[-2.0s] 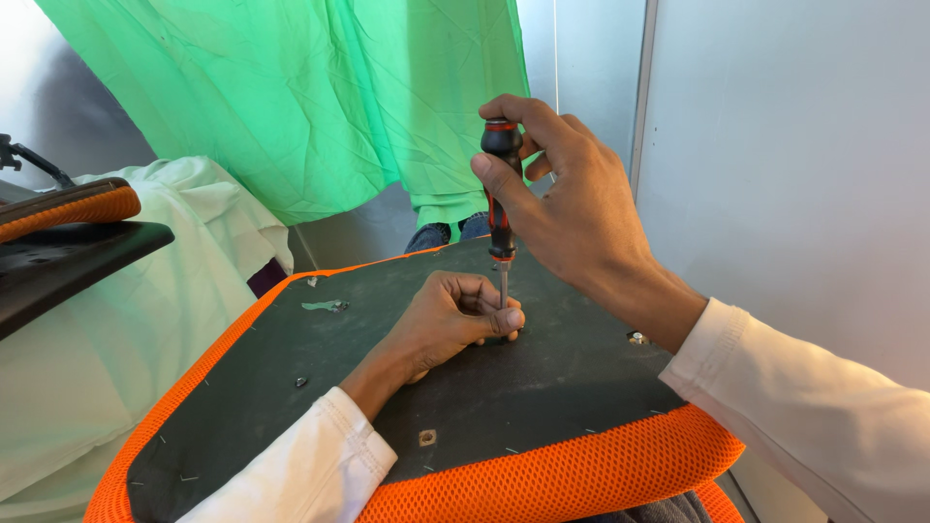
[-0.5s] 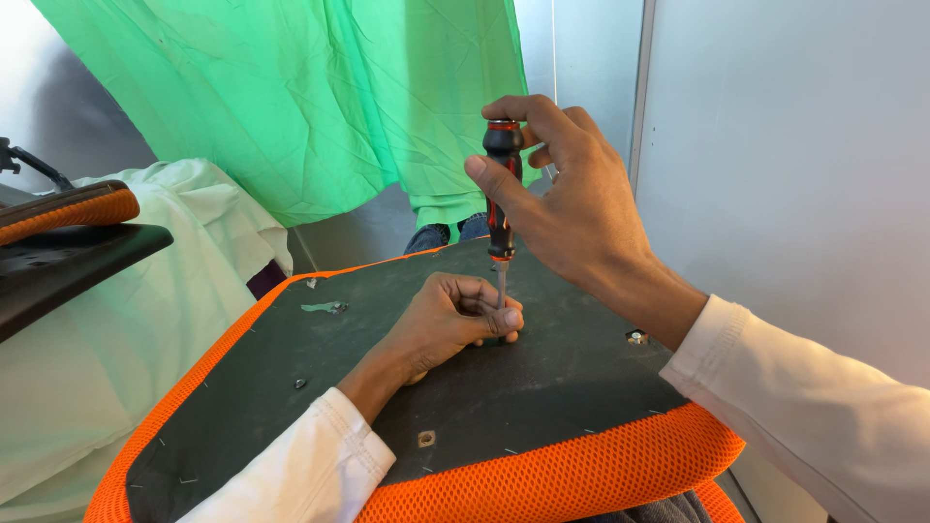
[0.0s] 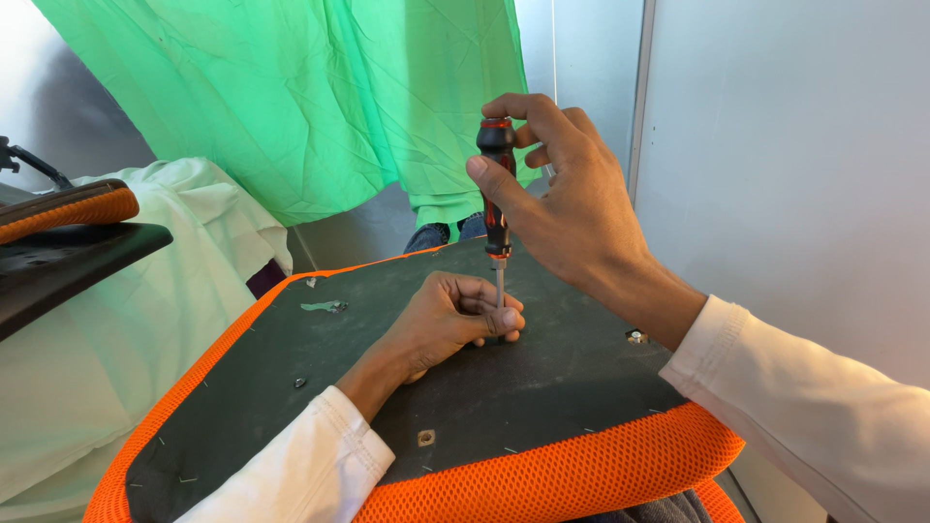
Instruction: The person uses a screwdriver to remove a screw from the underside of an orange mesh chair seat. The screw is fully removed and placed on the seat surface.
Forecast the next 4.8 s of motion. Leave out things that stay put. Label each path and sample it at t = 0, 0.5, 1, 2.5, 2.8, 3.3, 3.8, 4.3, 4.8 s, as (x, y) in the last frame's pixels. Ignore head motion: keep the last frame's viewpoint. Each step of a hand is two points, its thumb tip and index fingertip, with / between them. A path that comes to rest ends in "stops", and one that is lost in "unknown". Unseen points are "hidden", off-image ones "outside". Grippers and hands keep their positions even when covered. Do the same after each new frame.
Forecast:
left hand: (519, 316)/(516, 313) (516, 311)/(517, 315) (518, 310)/(511, 320) (518, 308)/(513, 317) (517, 306)/(508, 319) (515, 309)/(520, 306) (524, 313)/(530, 314) (522, 315)/(536, 310) (525, 321)/(525, 314)

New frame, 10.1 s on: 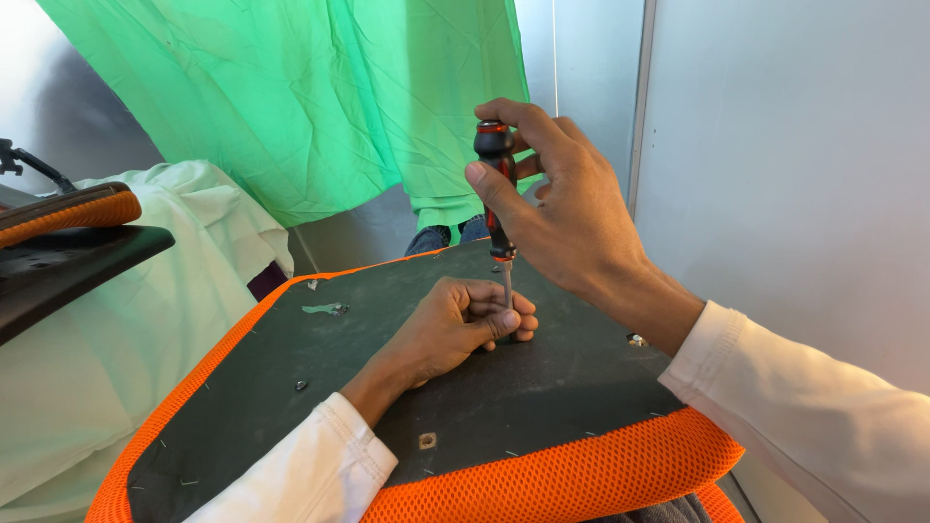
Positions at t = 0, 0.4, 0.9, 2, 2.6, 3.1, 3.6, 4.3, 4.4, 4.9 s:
right hand: (475, 170)/(483, 112) (481, 168)/(477, 109) (481, 173)/(483, 115) (468, 179)/(478, 118) (468, 182)/(475, 118) (471, 181)/(475, 115) (468, 190)/(479, 115) (483, 180)/(489, 108) stops

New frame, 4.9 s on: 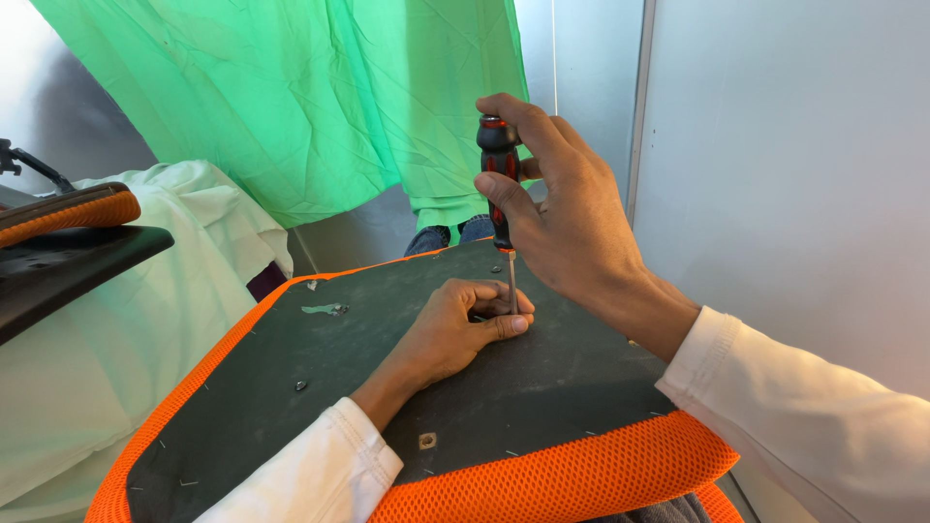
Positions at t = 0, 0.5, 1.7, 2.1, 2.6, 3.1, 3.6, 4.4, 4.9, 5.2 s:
right hand: (479, 180)/(481, 105) (477, 184)/(482, 110) (499, 167)/(500, 107) (486, 176)/(490, 111) (502, 172)/(497, 113) (480, 173)/(486, 109) (483, 183)/(494, 115) (484, 172)/(493, 104) (482, 175)/(494, 114) (475, 171)/(494, 113)

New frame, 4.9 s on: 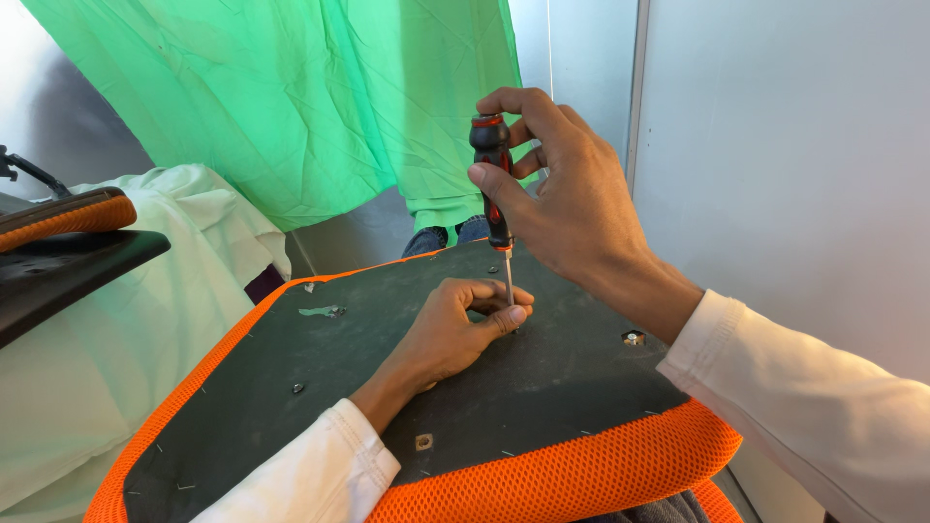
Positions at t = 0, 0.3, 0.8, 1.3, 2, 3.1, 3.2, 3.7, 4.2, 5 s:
left hand: (528, 311)/(530, 304) (528, 317)/(513, 314) (528, 311)/(526, 308) (525, 305)/(527, 300) (525, 310)/(518, 307) (524, 313)/(517, 307) (524, 316)/(513, 312) (528, 318)/(515, 313) (527, 325)/(523, 311) (524, 316)/(520, 306)
right hand: (475, 173)/(487, 112) (469, 169)/(487, 111) (488, 159)/(480, 103) (486, 157)/(478, 101) (471, 172)/(488, 106) (477, 167)/(481, 107) (459, 172)/(477, 103) (476, 161)/(489, 103) (482, 161)/(493, 108) (489, 160)/(491, 109)

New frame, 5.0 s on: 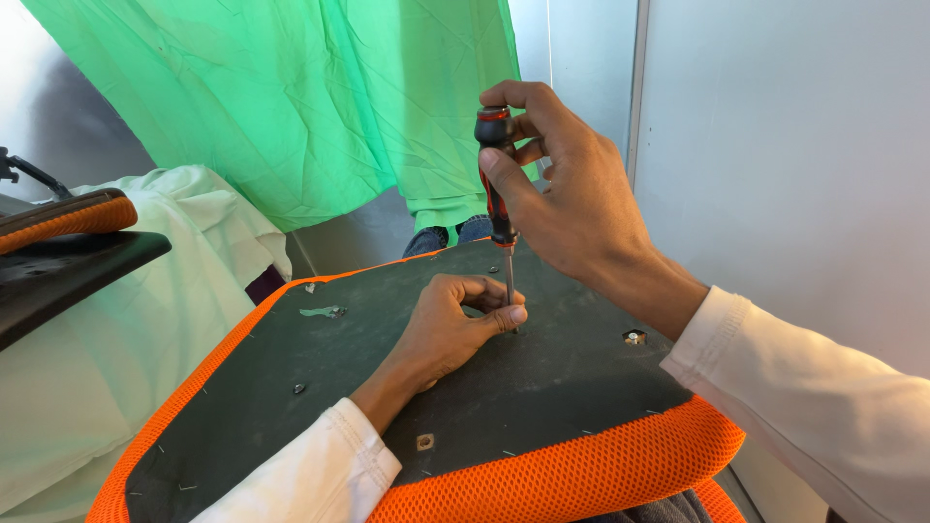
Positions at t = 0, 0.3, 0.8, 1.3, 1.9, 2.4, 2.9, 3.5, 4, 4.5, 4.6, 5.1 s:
left hand: (524, 315)/(520, 305) (523, 305)/(521, 297) (520, 302)/(520, 294) (522, 302)/(527, 293) (524, 308)/(524, 300) (517, 305)/(529, 290) (517, 306)/(519, 296) (515, 297)/(518, 290) (485, 272)/(498, 249) (496, 287)/(519, 265) (500, 286)/(526, 270) (515, 300)/(515, 287)
right hand: (489, 158)/(490, 107) (465, 170)/(483, 107) (481, 159)/(479, 102) (484, 159)/(476, 100) (485, 156)/(480, 99) (491, 155)/(478, 102) (485, 165)/(479, 103) (469, 173)/(479, 99) (484, 165)/(476, 93) (487, 165)/(482, 93) (482, 170)/(482, 94) (467, 176)/(479, 99)

